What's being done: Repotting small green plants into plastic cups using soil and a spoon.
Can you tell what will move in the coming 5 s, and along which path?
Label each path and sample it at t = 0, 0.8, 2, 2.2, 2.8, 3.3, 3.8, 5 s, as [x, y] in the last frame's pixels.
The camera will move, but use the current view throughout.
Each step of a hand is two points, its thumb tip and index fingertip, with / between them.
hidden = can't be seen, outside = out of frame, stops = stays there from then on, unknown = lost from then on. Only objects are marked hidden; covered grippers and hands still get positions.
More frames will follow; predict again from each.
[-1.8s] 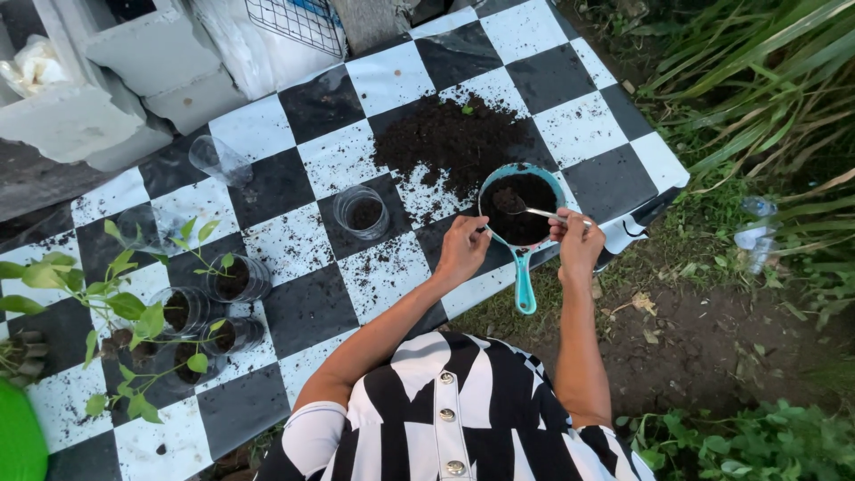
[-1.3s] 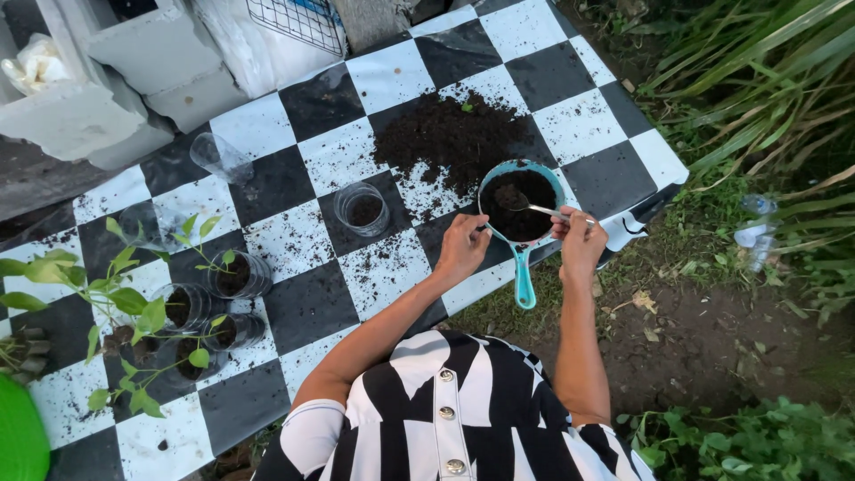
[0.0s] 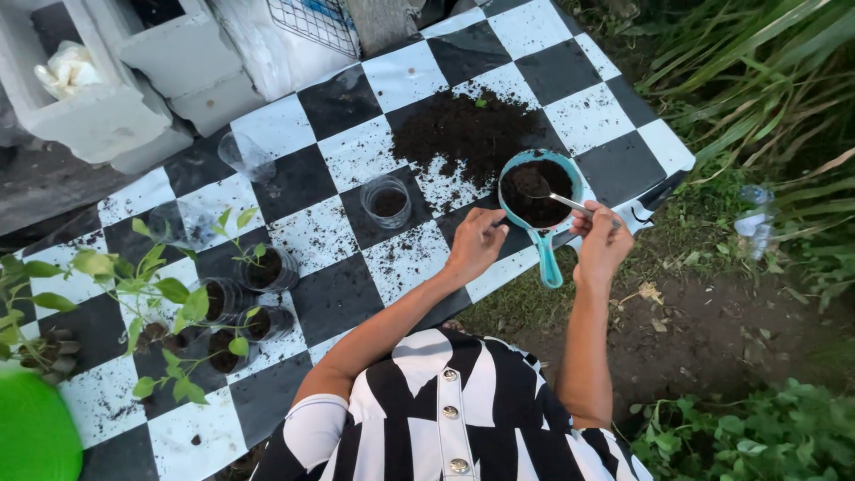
metal spoon: [557, 198] [520, 185] [416, 196] [417, 197] [408, 207] [398, 218] [392, 213] [456, 206]
left hand: [503, 229]/[503, 213] [484, 230]/[483, 209] [407, 241]/[394, 218] [400, 241]/[384, 220] [396, 241]/[381, 221] [397, 240]/[382, 221] [399, 240]/[384, 222] [393, 246]/[386, 232]
right hand: [603, 213]/[588, 204] [565, 195]/[551, 189] [454, 192]/[440, 191] [451, 191]/[438, 192] [421, 208]/[411, 207] [409, 217]/[398, 217] [407, 218]/[398, 220] [476, 206]/[475, 204]

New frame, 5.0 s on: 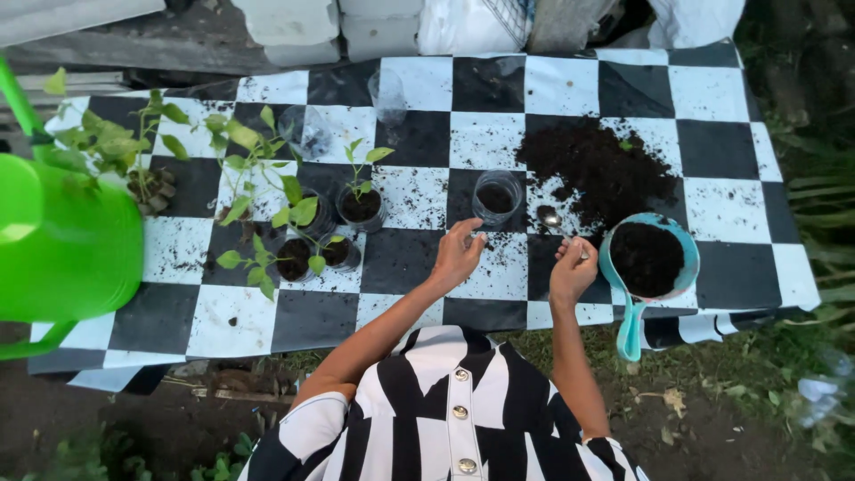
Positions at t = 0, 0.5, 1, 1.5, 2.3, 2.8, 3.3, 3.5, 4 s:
metal spoon: [558, 230] [542, 230] [538, 234] stops
clear plastic cup with soil: [497, 198] [497, 198] [494, 200] [493, 198] [486, 199] [473, 209] stops
left hand: [483, 236]/[483, 221] [488, 242]/[485, 221] [481, 221]/[466, 197] [475, 207]/[462, 189] [468, 203]/[462, 187] [450, 213]/[444, 199] [427, 233]/[420, 218] [400, 248]/[395, 232] [344, 275]/[337, 259]
right hand: [579, 239]/[577, 237] [531, 251]/[537, 245] [544, 213]/[537, 202] [530, 193]/[522, 184] [518, 194]/[509, 185] [502, 207]/[494, 197] [474, 210]/[471, 191] [430, 225]/[421, 208] [349, 252]/[338, 240]

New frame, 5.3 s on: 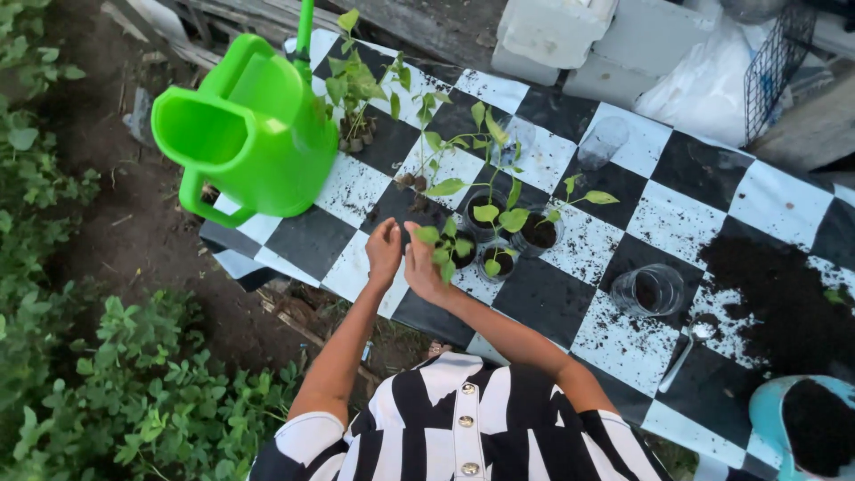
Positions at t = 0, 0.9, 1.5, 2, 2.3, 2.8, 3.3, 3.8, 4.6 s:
small green seedling: [427, 163] [427, 163] [428, 159] [424, 179] [408, 209] [373, 215] [417, 209] [526, 229] [668, 238]
left hand: [397, 228]/[395, 219] [414, 195]/[409, 190] [420, 202]/[414, 199] [409, 230]/[401, 229] [394, 259]/[386, 262] [388, 273]/[380, 263] [435, 279]/[427, 264] [548, 304]/[547, 285] [656, 302]/[665, 286]
right hand: [406, 241]/[403, 222] [406, 185]/[422, 177] [408, 189]/[423, 181] [397, 201]/[419, 197] [381, 233]/[406, 219] [379, 267]/[391, 234] [435, 276]/[439, 240] [552, 287]/[554, 277] [680, 288]/[685, 282]

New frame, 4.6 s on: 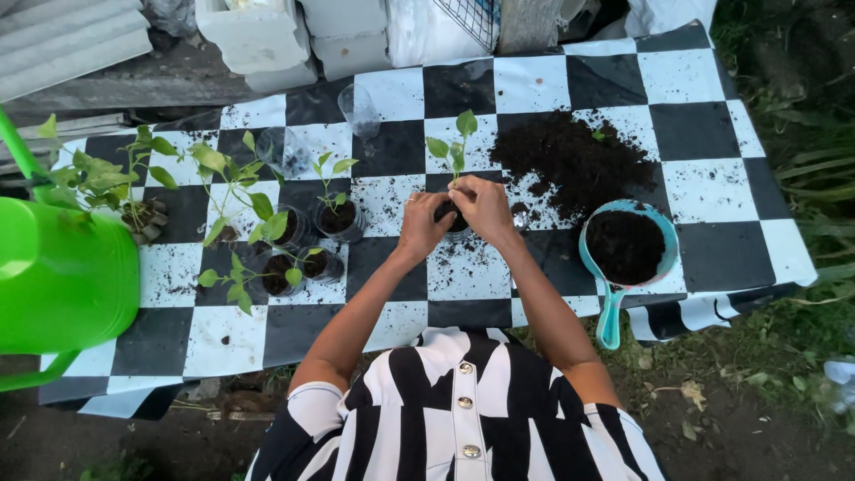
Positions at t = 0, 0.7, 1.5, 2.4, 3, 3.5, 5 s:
metal spoon: [518, 218] [518, 218] [518, 218] [518, 218] [516, 225] [514, 231] [519, 235]
small green seedling: [454, 154] [448, 175] [445, 188] [444, 187] stops
left hand: [455, 213]/[453, 197] [448, 208]/[447, 199] [445, 209]/[443, 207] stops
right hand: [449, 194]/[452, 186] [451, 208]/[454, 203] [449, 208]/[455, 207] [461, 207]/[461, 202] [482, 214]/[479, 207] [508, 252]/[513, 252] [523, 254]/[531, 245]

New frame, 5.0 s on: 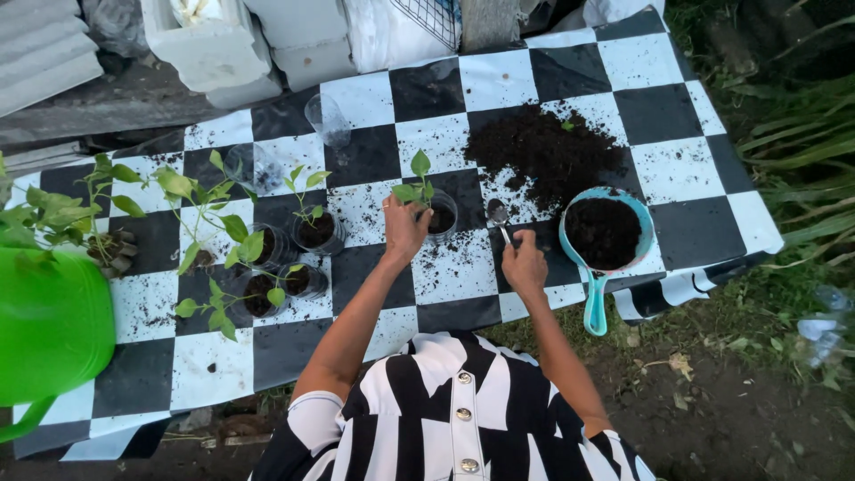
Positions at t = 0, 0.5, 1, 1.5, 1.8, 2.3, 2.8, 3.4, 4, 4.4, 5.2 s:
metal spoon: [504, 230] [506, 223] [501, 216] [498, 211] [498, 211] [499, 210] [499, 208] [492, 196] [501, 176] [502, 174] [499, 183]
left hand: [433, 215]/[428, 210] [435, 216]/[429, 214] [433, 211]/[428, 216] [433, 214]/[426, 207] [432, 215]/[423, 200] [422, 215]/[413, 202] [419, 212]/[412, 200] [414, 212]/[417, 195] stops
right hand: [509, 247]/[516, 238] [512, 228]/[513, 222] [516, 223]/[511, 218] [513, 221]/[510, 216] [514, 220]/[511, 215] [515, 219]/[511, 215] [515, 219]/[512, 214] [507, 202]/[504, 198] [518, 180]/[516, 178] [517, 175]/[515, 173] [523, 193]/[521, 189]

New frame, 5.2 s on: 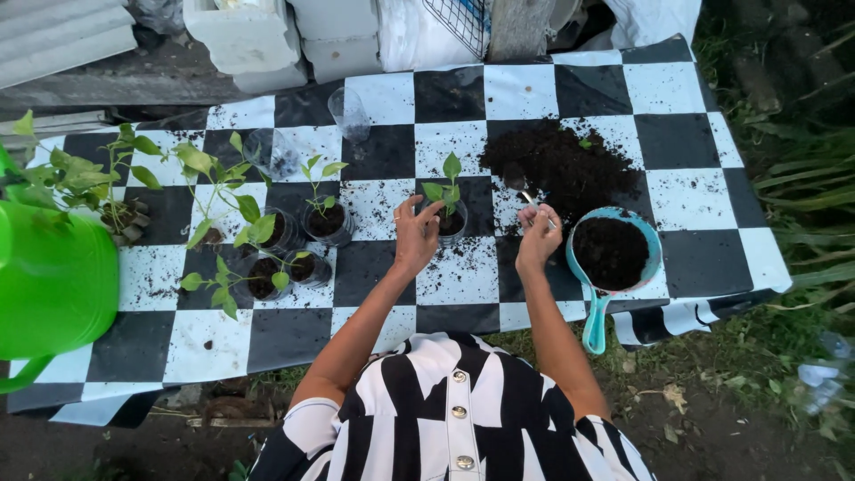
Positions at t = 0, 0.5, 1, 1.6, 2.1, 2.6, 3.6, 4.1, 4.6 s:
metal spoon: [525, 195] [521, 221] [497, 241] [470, 241] [470, 241] [526, 226] [518, 208] [495, 190] [480, 168]
small green seedling: [446, 188] [450, 190] [451, 190] [447, 188] [445, 186] [437, 189] [414, 194] [414, 182] [414, 182]
left hand: [435, 216]/[443, 199] [438, 218]/[445, 200] [435, 219]/[448, 202] [433, 223]/[444, 204] [432, 217]/[443, 200] [437, 222]/[437, 203] [476, 239]/[478, 222] [475, 242]/[479, 227] [494, 221]/[493, 204]
right hand: [546, 207]/[544, 203] [549, 237]/[543, 234] [523, 249]/[513, 245] [481, 256]/[468, 253] [491, 266]/[479, 264] [550, 243]/[541, 239] [537, 219]/[533, 215] [516, 199]/[512, 197] [502, 179]/[503, 177]

